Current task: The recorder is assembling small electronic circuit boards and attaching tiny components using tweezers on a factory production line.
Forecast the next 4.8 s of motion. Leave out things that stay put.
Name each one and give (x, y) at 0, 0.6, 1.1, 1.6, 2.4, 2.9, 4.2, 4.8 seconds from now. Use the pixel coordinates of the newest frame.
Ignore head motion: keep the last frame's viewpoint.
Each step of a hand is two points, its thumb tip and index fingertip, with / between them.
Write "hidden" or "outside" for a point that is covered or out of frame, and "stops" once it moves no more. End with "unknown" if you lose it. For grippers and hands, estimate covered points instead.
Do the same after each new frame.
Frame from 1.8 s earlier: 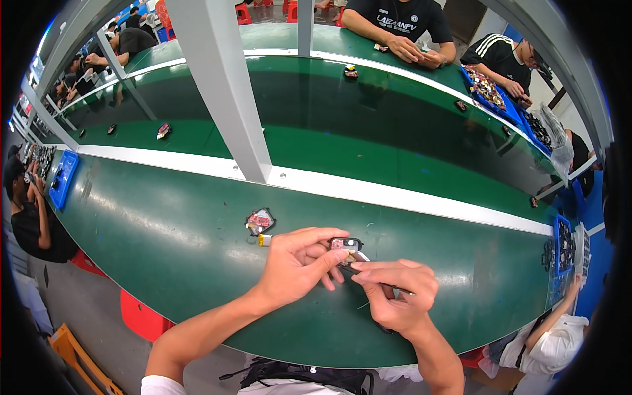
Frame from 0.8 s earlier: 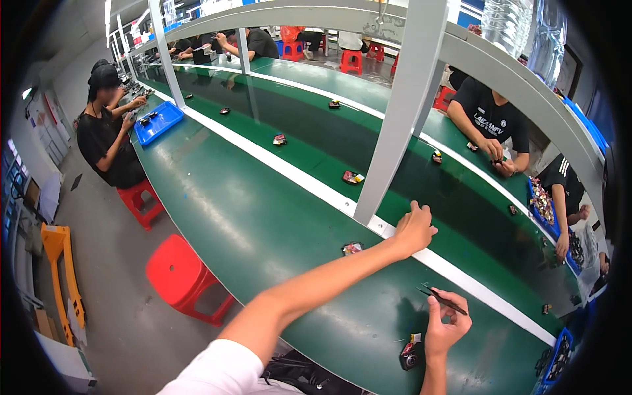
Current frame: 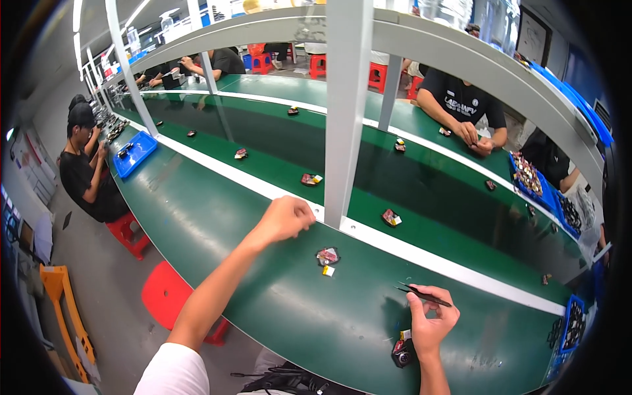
black tweezers: (427, 296) (425, 299) (426, 298) (425, 299) (432, 300) (438, 298) (452, 312) (456, 312)
black watch case with circuit board: (327, 257) (328, 253) (319, 255) (382, 287) (403, 293) (410, 296) (431, 297) (436, 297)
left hand: (311, 220)/(310, 221) (327, 263)/(338, 255) (320, 252)/(316, 249) (378, 281)/(380, 279) (396, 289)/(401, 284) (400, 292)/(406, 286) (417, 295)/(427, 287) (421, 296)/(430, 288)
right hand: (412, 294)/(421, 289) (410, 296)/(419, 292) (411, 296)/(420, 291) (408, 301)/(415, 296) (416, 301)/(423, 297) (422, 302)/(428, 297) (435, 309)/(441, 309) (439, 310)/(445, 309)

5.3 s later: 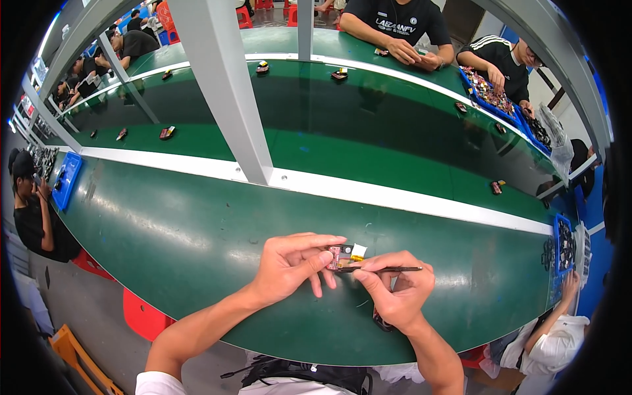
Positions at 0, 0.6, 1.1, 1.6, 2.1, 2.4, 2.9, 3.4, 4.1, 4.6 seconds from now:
black tweezers: (387, 269) (390, 272) (380, 291) (430, 252) (448, 224) (450, 225) (450, 224) (422, 248) (412, 257) (410, 258)
black watch case with circuit board: (342, 258) (351, 255) (355, 256) (370, 219) (363, 146) stops
black watch case with circuit board: (381, 320) (381, 320) (381, 320) (381, 320) (381, 320) (381, 320) (422, 290) (381, 233) (394, 237) (392, 238)
left hand: (329, 256)/(343, 239) (337, 252)/(347, 235) (346, 259)/(351, 240) (362, 213)/(362, 206) (362, 174)/(361, 159) (398, 318)/(407, 305) (401, 300)/(415, 274) (355, 218)/(374, 217) (370, 226)/(383, 222) (369, 240)/(379, 224)
right hand: (360, 269)/(368, 267) (366, 270)/(376, 267) (370, 282)/(365, 282) (407, 246)/(418, 243) (432, 217)/(443, 212) (435, 219)/(445, 216) (435, 219)/(444, 216) (421, 235)/(408, 241) (391, 260)/(387, 256) (390, 256)/(389, 251)

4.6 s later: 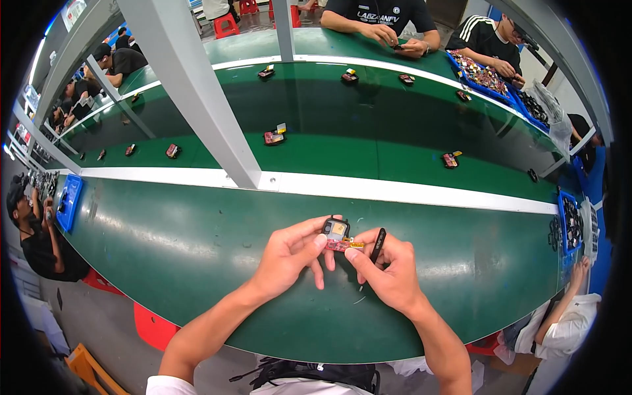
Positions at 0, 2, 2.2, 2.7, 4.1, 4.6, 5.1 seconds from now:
black tweezers: (375, 253) (372, 258) (378, 255) (385, 254) (365, 263) (378, 251) (375, 237)
left hand: (324, 235)/(339, 219) (324, 242)/(331, 220) (326, 245)/(336, 225) (324, 240)/(331, 223) (326, 244)/(334, 224) (322, 234)/(331, 220) (318, 230)/(326, 215)
right hand: (351, 252)/(352, 247) (344, 252)/(347, 254) (350, 248)/(354, 249) (353, 246)/(359, 241) (336, 266)/(343, 254) (388, 223)/(365, 240) (401, 212)/(365, 222)

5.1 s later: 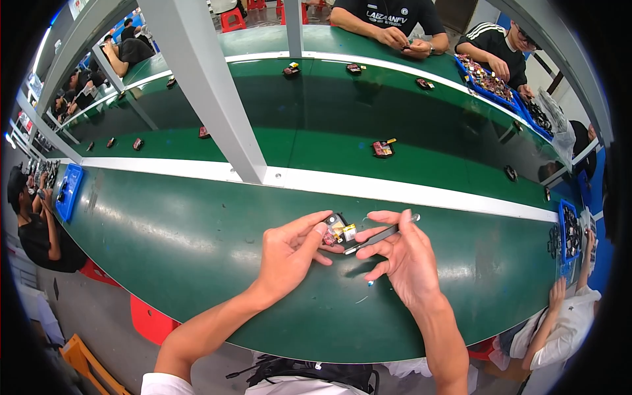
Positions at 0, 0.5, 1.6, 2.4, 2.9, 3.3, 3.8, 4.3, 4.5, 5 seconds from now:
black tweezers: (380, 235) (386, 235) (395, 236) (389, 249) (388, 245) (391, 242) (393, 241) (395, 244) (399, 243) (407, 242)
black watch case with circuit board: (335, 228) (335, 228) (338, 229) (343, 235) (345, 235) (349, 237) (347, 237) (351, 237) (355, 240) (363, 240)
left hand: (324, 227)/(332, 212) (323, 226)/(331, 211) (324, 227)/(333, 212) (330, 234)/(339, 217) (331, 234)/(340, 218) (335, 237)/(344, 220) (335, 233)/(343, 218) (339, 236)/(347, 220) (343, 235)/(352, 221) (352, 237)/(360, 222)
right hand: (407, 212)/(371, 220) (375, 240)/(369, 229) (382, 241)/(384, 232) (367, 252)/(369, 242) (367, 249)/(372, 241) (371, 246)/(375, 240) (373, 248)/(377, 240) (374, 250)/(380, 242) (379, 248)/(382, 241) (387, 248)/(391, 241)

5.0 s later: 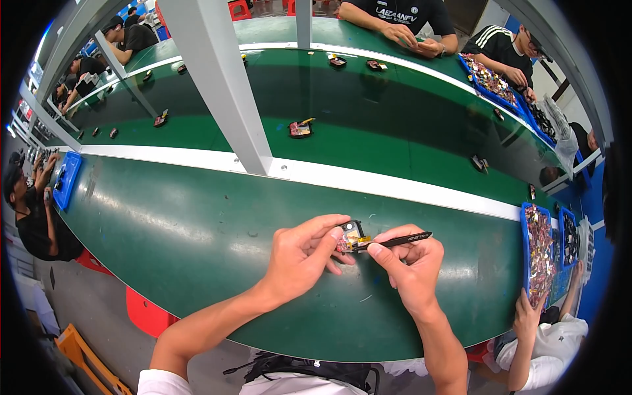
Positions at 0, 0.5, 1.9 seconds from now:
black tweezers: (394, 242) (401, 248) (410, 246)
black watch case with circuit board: (350, 237) (357, 243) (362, 235)
left hand: (338, 233)/(348, 218) (345, 230)/(361, 228) (352, 233)/(363, 213)
right hand: (373, 247)/(378, 240) (376, 250)/(382, 244) (383, 248)/(392, 240)

